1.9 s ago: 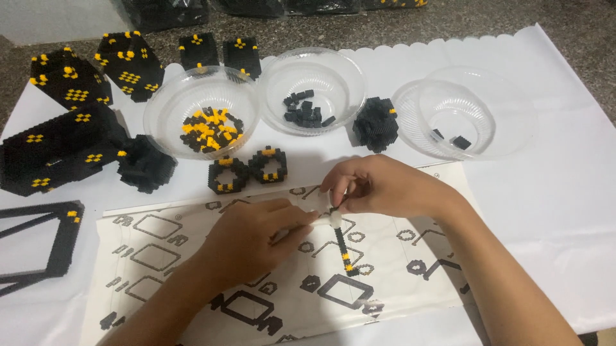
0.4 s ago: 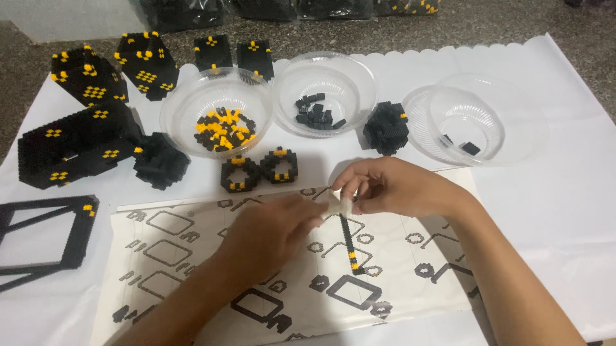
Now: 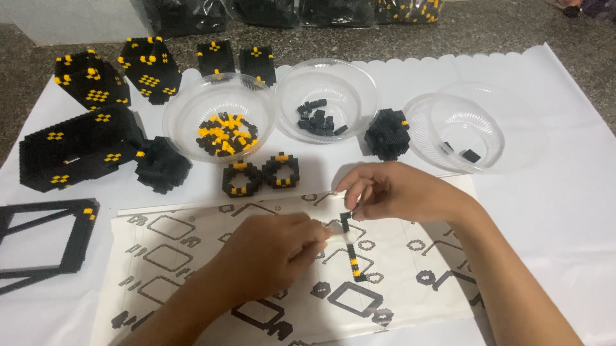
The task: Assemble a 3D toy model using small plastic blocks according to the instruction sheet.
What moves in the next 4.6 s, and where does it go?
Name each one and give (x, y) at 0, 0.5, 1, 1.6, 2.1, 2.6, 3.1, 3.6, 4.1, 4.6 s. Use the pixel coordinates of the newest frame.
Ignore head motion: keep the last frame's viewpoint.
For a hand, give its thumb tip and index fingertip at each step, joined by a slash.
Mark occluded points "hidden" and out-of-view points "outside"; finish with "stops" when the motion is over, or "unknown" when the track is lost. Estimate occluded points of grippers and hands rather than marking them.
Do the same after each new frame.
black and yellow block strip: (350, 247) (349, 244) (362, 238) stops
small white plastic hammer: (329, 233) (348, 258) (360, 264) (362, 259) (338, 217) (332, 210) (211, 252) stops
left hand: (318, 244)/(327, 237) (332, 265)/(329, 269) (342, 271)/(345, 267) (344, 263)/(358, 258) (324, 227)/(331, 216) (319, 214)/(324, 212) (309, 214)/(304, 209) (281, 294)/(291, 272) (310, 216)/(315, 204) (325, 215)/(331, 202)
right hand: (357, 217)/(338, 197) (361, 206)/(347, 195) (365, 210)/(346, 196) (350, 214)/(342, 207) (362, 207)/(343, 201) (357, 212)/(341, 203) (353, 208)/(340, 207) (364, 204)/(343, 205) (384, 176)/(366, 170) (458, 153)/(447, 148)

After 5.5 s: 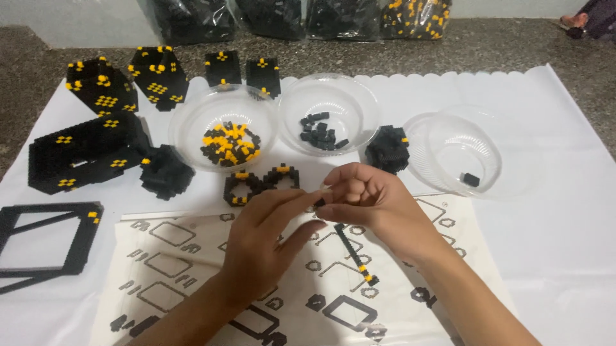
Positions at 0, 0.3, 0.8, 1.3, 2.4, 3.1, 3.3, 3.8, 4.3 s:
black and yellow block strip: (354, 254) (354, 254) (354, 254) (354, 254) (359, 271) (319, 256) (295, 232) (293, 228) (295, 227)
small black block: (320, 202) (318, 207) (307, 202) (306, 202) (361, 168) (341, 177) (331, 180) (323, 185) (320, 191)
thin black block: hidden hidden (400, 145) hidden (469, 166) stops
left hand: (321, 219)/(318, 195) (317, 212)/(320, 191) (302, 209)/(312, 190) (305, 207)/(316, 188) (349, 267)/(359, 238) (315, 232)/(324, 204) (313, 217)/(318, 190) (309, 211)/(311, 186) (304, 213)/(300, 192)
right hand: (324, 213)/(323, 188) (322, 209)/(321, 189) (403, 152)/(400, 141) (407, 166)/(387, 157) (358, 172)/(356, 168) (350, 179)/(337, 173) (340, 186)/(327, 176) (330, 193)/(325, 182) (329, 193)/(322, 183)

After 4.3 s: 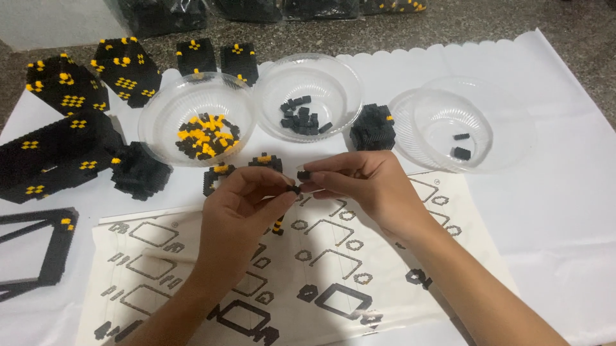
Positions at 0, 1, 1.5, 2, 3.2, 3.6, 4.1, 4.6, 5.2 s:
black and yellow block strip: (281, 216) (272, 221) (272, 224) (273, 224) (270, 228) (271, 229) (265, 228) stops
small black block: (303, 176) (297, 180) (296, 180) (296, 181) stops
left hand: (288, 201)/(282, 179) (287, 199)/(268, 186) (287, 200)/(268, 189) (289, 199)/(269, 189) (284, 199)/(265, 196) (284, 198)/(263, 197) (282, 199)/(261, 198) (281, 200)/(259, 200) (280, 198)/(255, 202)
right hand: (312, 177)/(304, 167) (305, 184)/(301, 169) (305, 186)/(300, 169) (305, 185)/(300, 170) (306, 186)/(294, 178) (306, 185)/(294, 179) (307, 183)/(294, 182) (305, 186)/(297, 186) (307, 189)/(297, 184)

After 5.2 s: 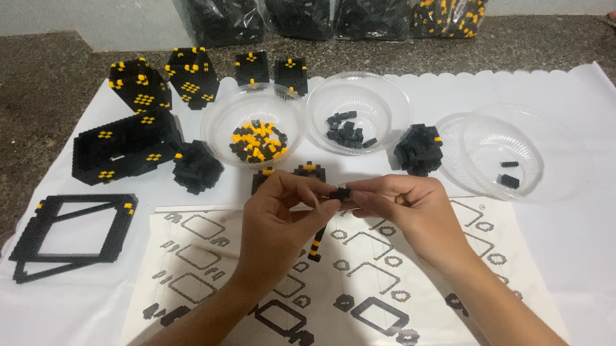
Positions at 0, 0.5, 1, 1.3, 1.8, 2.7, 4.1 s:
black and yellow block strip: (320, 234) (319, 234) (318, 241) (318, 244) (319, 241) (368, 271) (369, 271)
small white plastic hammer: (225, 254) (225, 254) (225, 254) (225, 254) (225, 254) (281, 266) (355, 224)
small black block: (344, 193) (344, 193) (349, 193) (354, 192) (357, 192) (359, 233) hidden
left hand: (332, 204)/(310, 205) (333, 206)/(312, 208) (334, 208)/(315, 209) (335, 209)/(313, 211) (333, 210)/(311, 211) (323, 209)/(326, 193) (338, 230)/(355, 223)
right hand: (357, 198)/(346, 192) (357, 195)/(346, 197) (364, 198)/(355, 186) (369, 199)/(359, 190) (372, 198)/(362, 189) (369, 230)/(362, 226) (377, 241)/(379, 228)

